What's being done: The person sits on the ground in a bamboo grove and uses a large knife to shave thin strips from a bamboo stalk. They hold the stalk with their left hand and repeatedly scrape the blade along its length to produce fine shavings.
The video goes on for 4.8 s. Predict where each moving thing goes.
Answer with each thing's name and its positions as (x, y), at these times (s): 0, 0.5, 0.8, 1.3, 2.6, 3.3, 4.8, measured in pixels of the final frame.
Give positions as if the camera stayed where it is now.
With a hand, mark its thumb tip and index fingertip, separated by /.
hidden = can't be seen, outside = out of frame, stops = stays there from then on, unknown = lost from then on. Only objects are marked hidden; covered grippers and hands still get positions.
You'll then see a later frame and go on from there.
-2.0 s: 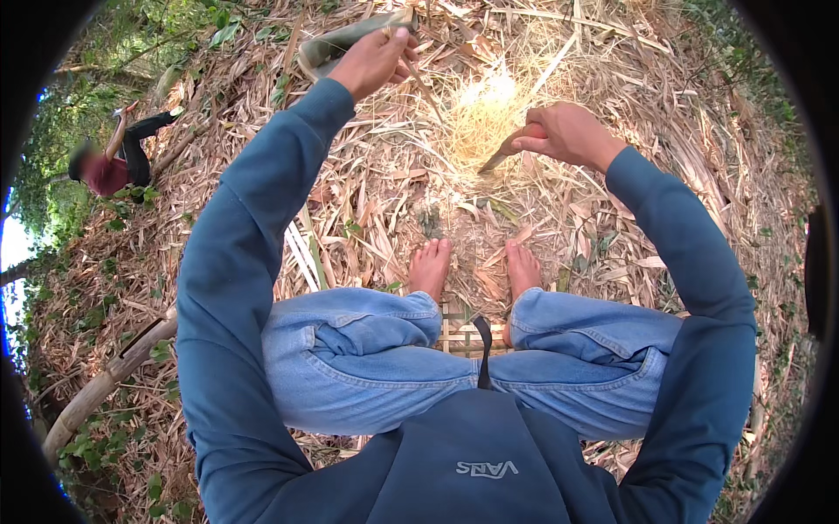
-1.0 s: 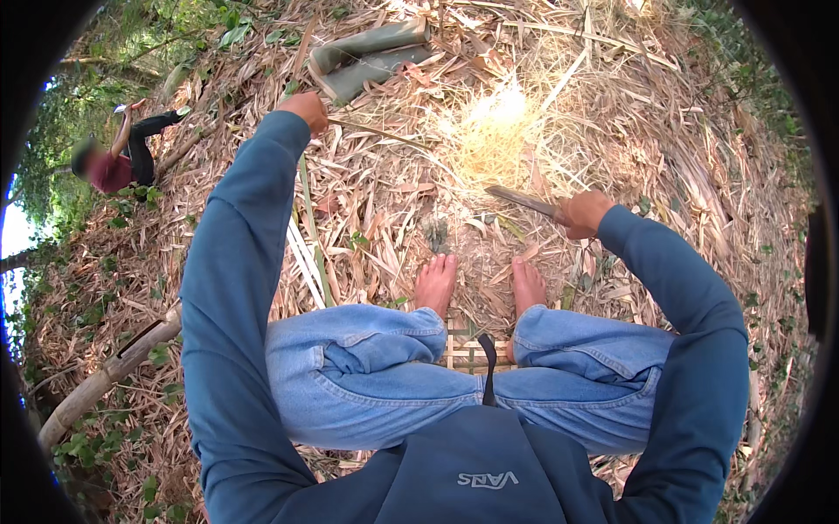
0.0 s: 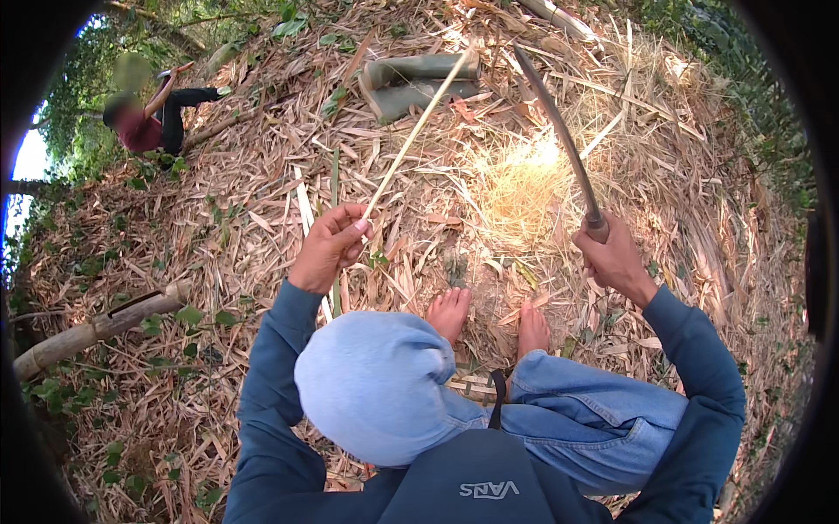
large machete knife: (566, 141) (444, 262) (449, 257) (438, 256) (440, 251) (468, 234) (447, 237)
thin pale bamboo strip: (412, 138) (443, 143) (437, 202) (420, 196) (422, 159) (435, 271) (418, 141)
left hand: (361, 221)/(369, 213) (402, 261)/(415, 268) (397, 327)/(407, 314) (381, 319)/(389, 308) (393, 289)/(396, 265) (380, 389)/(388, 364) (394, 280)/(399, 255)
right hand: (577, 235)/(584, 231) (535, 274)/(543, 256) (545, 270)/(554, 256) (529, 285)/(538, 266) (530, 281)/(538, 262) (563, 263)/(572, 250) (544, 268)/(557, 251)

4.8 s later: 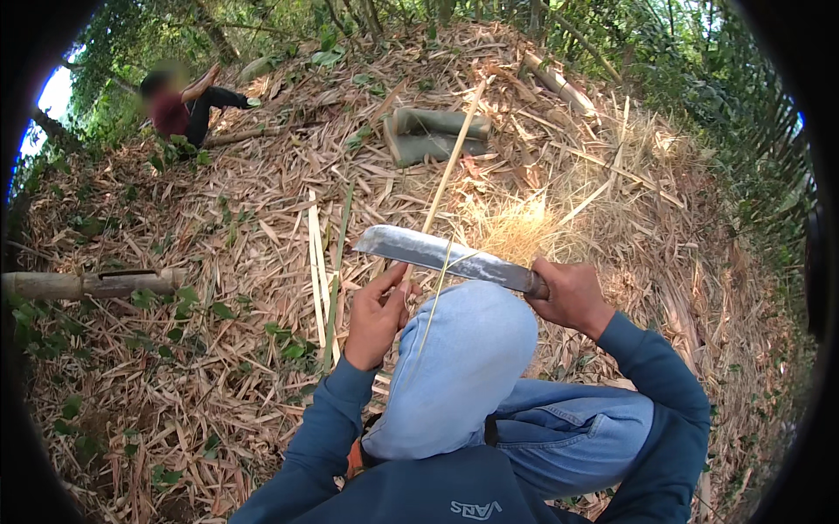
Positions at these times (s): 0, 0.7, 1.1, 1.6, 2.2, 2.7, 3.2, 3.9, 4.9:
large machete knife: (454, 258) (474, 257) (457, 256) (479, 261) (465, 261) (474, 266) (464, 261) (474, 267) (472, 268)
thin pale bamboo strip: (446, 177) (415, 314) (466, 156) (444, 275) (482, 168) (453, 245) (464, 176) (433, 299) (436, 239)
left hand: (408, 282)/(413, 265) (354, 412)/(361, 398) (427, 257)/(435, 253) (385, 365)/(390, 350) (436, 261)/(446, 263) (399, 343)/(404, 325) (425, 279)/(436, 278) (376, 387)/(383, 366) (393, 349)/(400, 324)
right hand: (529, 292)/(540, 278) (538, 297)/(548, 281) (528, 293)/(539, 281) (544, 294)/(553, 282) (537, 292)/(549, 279) (549, 291)/(559, 280) (532, 293)/(546, 282) (541, 296)/(553, 283) (540, 289)/(553, 280)

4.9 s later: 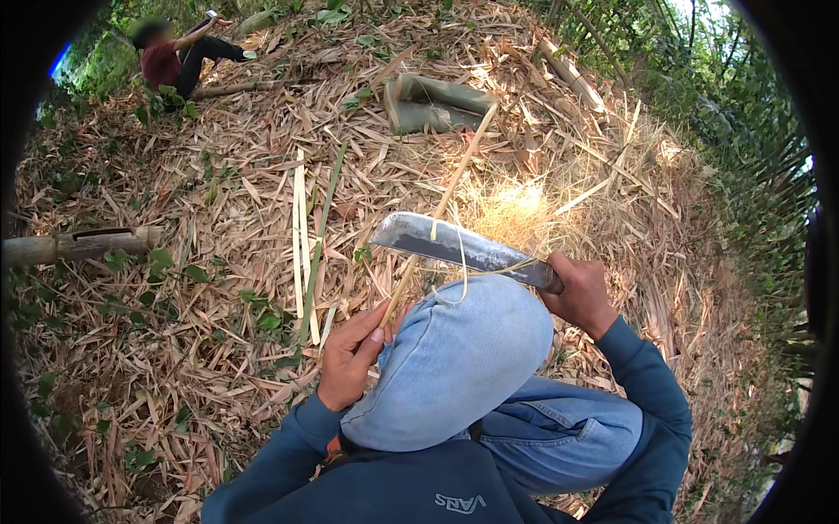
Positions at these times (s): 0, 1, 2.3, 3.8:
thin pale bamboo strip: (438, 215) (458, 198) (429, 269) (503, 163)
left hand: (380, 332)/(389, 305) (404, 303)/(408, 274) (372, 352)/(378, 330) (441, 259)/(455, 246)

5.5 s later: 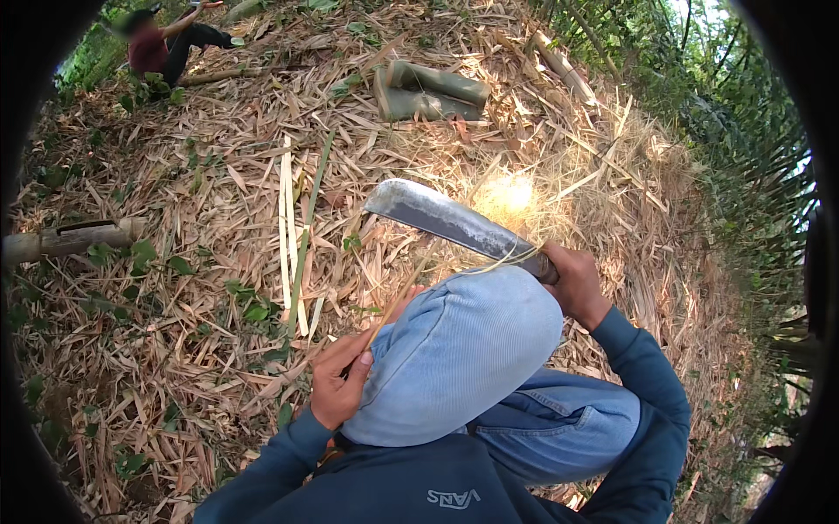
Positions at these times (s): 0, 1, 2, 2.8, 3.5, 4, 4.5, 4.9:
large machete knife: (463, 228) (458, 223) (447, 229) (446, 242) (441, 234) stops
thin pale bamboo strip: (430, 259) (446, 232) (466, 177) (474, 178) (459, 165) (473, 155) (422, 252) (460, 165)
left hand: (372, 345)/(376, 319) (385, 321)/(390, 293) (397, 286)/(405, 265) (401, 277)/(410, 262) (405, 271)/(413, 256) (422, 255)/(432, 254) (364, 341)/(370, 317) (407, 274)/(412, 256)

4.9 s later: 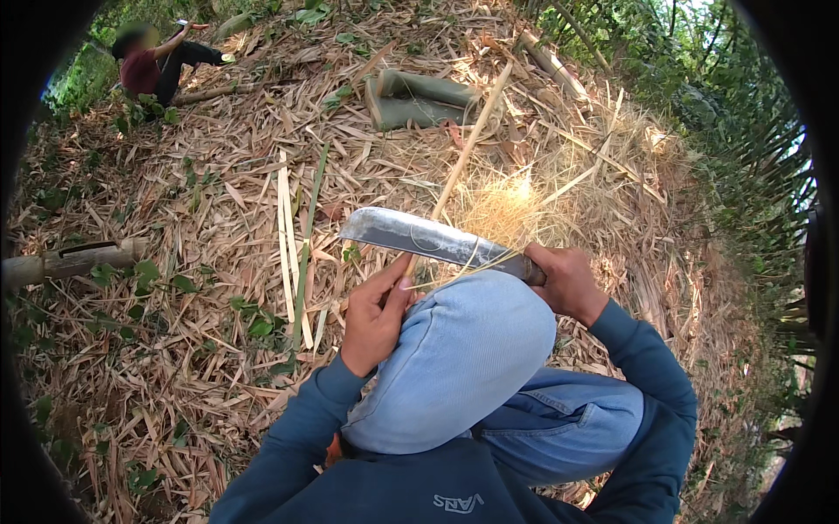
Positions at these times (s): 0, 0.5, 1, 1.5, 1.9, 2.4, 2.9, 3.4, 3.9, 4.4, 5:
large machete knife: (446, 244) (447, 256) (448, 253) (445, 241) (448, 254) (452, 260) (453, 238) (454, 244) (458, 236) (455, 249) (459, 240)
thin pale bamboo strip: (455, 174) (474, 178) (405, 259) (454, 185) (468, 183) (424, 232) (401, 272) (472, 178) (420, 259) (465, 179) (412, 256)
left hand: (408, 284)/(413, 266) (415, 289)/(421, 278) (360, 360)/(364, 336) (405, 284)/(413, 272) (412, 288)/(414, 270) (369, 345)/(370, 323) (365, 364)/(366, 343) (427, 278)/(426, 260) (382, 349)/(382, 324) (417, 280)/(421, 262) (368, 356)/(372, 330)
right hand: (513, 284)/(534, 266) (528, 272)/(543, 261) (530, 275)/(544, 263) (514, 285)/(537, 267) (524, 281)/(542, 267) (524, 280)/(547, 262) (516, 289)/(540, 272) (516, 289)/(541, 272) (519, 289)/(545, 272) (527, 280)/(545, 268) (520, 285)/(544, 269)

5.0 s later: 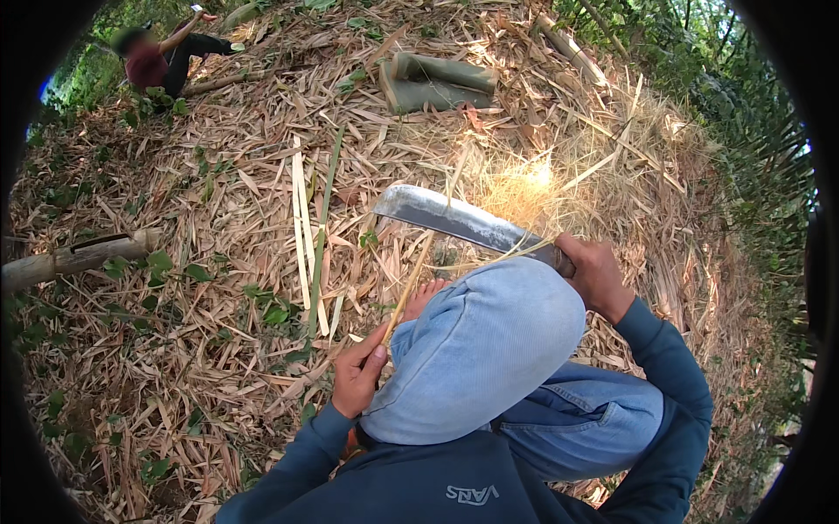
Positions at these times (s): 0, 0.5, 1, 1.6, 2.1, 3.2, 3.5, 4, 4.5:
large machete knife: (476, 225) (469, 249) (468, 233) (480, 238) (571, 211) (506, 270) (547, 246) (514, 248) (484, 260)
thin pale bamboo strip: (427, 242) (474, 170) (430, 260) (449, 258) (476, 221) (475, 263) (492, 232) (472, 229) (466, 236)
left hand: (382, 346)/(386, 319) (424, 272)/(432, 275) (383, 348)/(385, 323) (384, 340)/(388, 318) (425, 275)/(432, 256) (417, 300)/(434, 279) (419, 278)/(433, 261) (434, 265)/(441, 254) (430, 262)/(441, 249)
right hand: (540, 274)/(564, 257) (548, 268)/(563, 253) (535, 278)/(559, 260) (556, 255)/(570, 248) (585, 257)/(594, 263) (527, 308)/(538, 307) (553, 286)/(560, 294) (526, 289)/(533, 294) (514, 299)/(523, 293)

